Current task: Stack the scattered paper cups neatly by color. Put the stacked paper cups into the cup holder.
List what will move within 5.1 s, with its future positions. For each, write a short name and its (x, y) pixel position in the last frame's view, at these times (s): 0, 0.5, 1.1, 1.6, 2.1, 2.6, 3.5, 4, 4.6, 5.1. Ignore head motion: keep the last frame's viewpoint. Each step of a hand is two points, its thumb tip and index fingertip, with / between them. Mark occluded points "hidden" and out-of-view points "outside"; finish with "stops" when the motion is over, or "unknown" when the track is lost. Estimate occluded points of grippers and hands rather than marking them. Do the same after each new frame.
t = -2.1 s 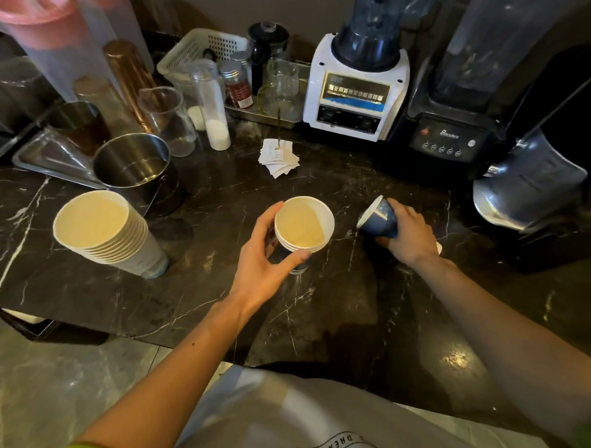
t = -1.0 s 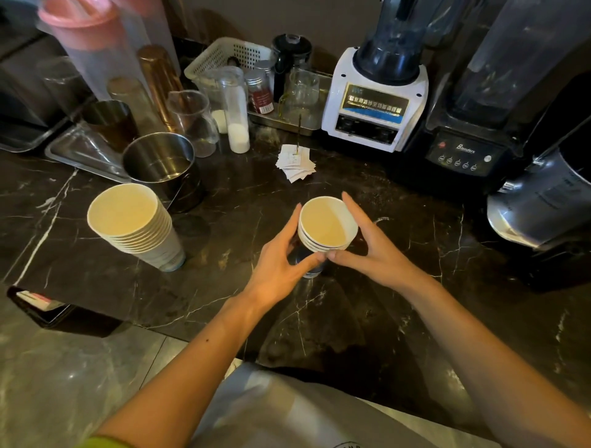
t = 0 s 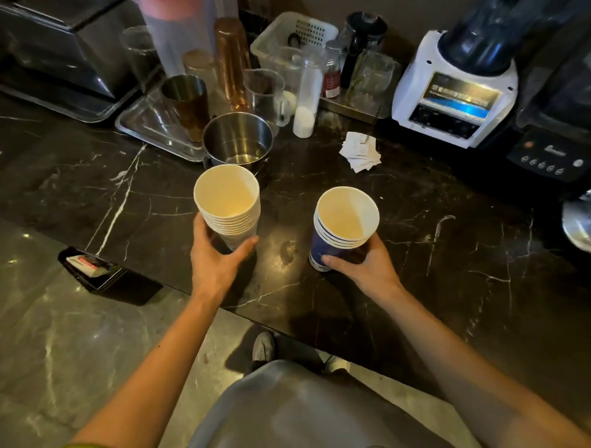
stack of white paper cups: (229, 207) (380, 233) outside outside hidden hidden hidden hidden hidden hidden
stack of blue paper cups: (341, 231) (467, 285) outside hidden hidden hidden hidden hidden hidden hidden
left hand: (257, 239)/(216, 203) (380, 277)/(362, 222) outside outside unknown
right hand: (324, 259)/(346, 224) (432, 304)/(469, 276) outside unknown

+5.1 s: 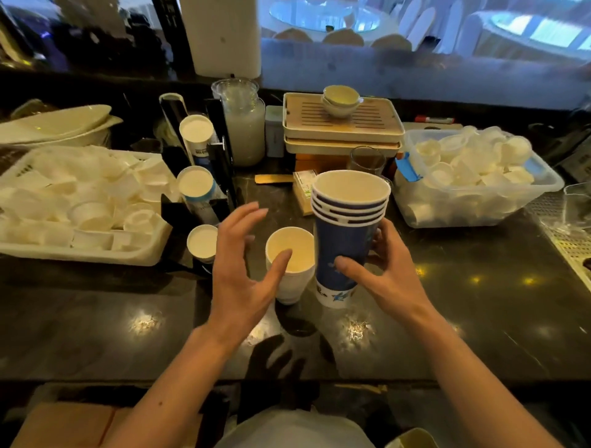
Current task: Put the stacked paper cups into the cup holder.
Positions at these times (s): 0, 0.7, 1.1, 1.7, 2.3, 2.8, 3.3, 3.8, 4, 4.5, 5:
stack of white paper cups: (291, 265) (291, 265) (291, 265) (291, 265) (291, 265) (288, 262) (290, 255) (245, 229) (206, 211) (174, 165) (181, 150)
stack of blue paper cups: (345, 236) (216, 251) (185, 246) (202, 253) (192, 245) stops
left hand: (290, 251)/(263, 206) (175, 234)/(167, 193) (126, 219)/(167, 207) (168, 226)/(192, 235) (255, 276)/(242, 244) (287, 285)/(261, 234) (292, 276)/(261, 221) (222, 205)/(202, 154) (169, 168)/(178, 135) (150, 160)/(158, 162) (148, 150)/(169, 164)
right hand: (338, 261)/(358, 212) (228, 220)/(223, 189) (199, 238)/(201, 219) (207, 215)/(210, 231) (304, 233)/(306, 208) (304, 272)/(306, 246) (313, 248)/(309, 225) (274, 164)/(260, 143) (235, 148)/(235, 127) (192, 133)/(192, 156) (200, 125)/(204, 170)

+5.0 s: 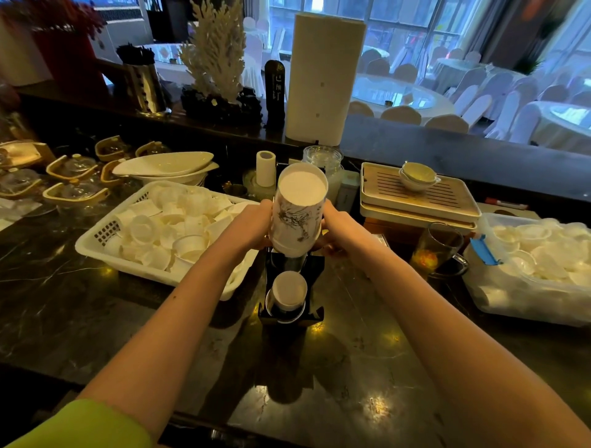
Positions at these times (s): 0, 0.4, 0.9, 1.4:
stack of white paper cups: (298, 211) (296, 224) (297, 235) (297, 237)
left hand: (268, 206)/(277, 217) (275, 217)/(284, 232) (289, 226)/(291, 214) (288, 228)/(292, 214)
right hand: (318, 192)/(305, 227) (313, 204)/(315, 232) (309, 219)/(302, 212) (307, 227)/(301, 212)

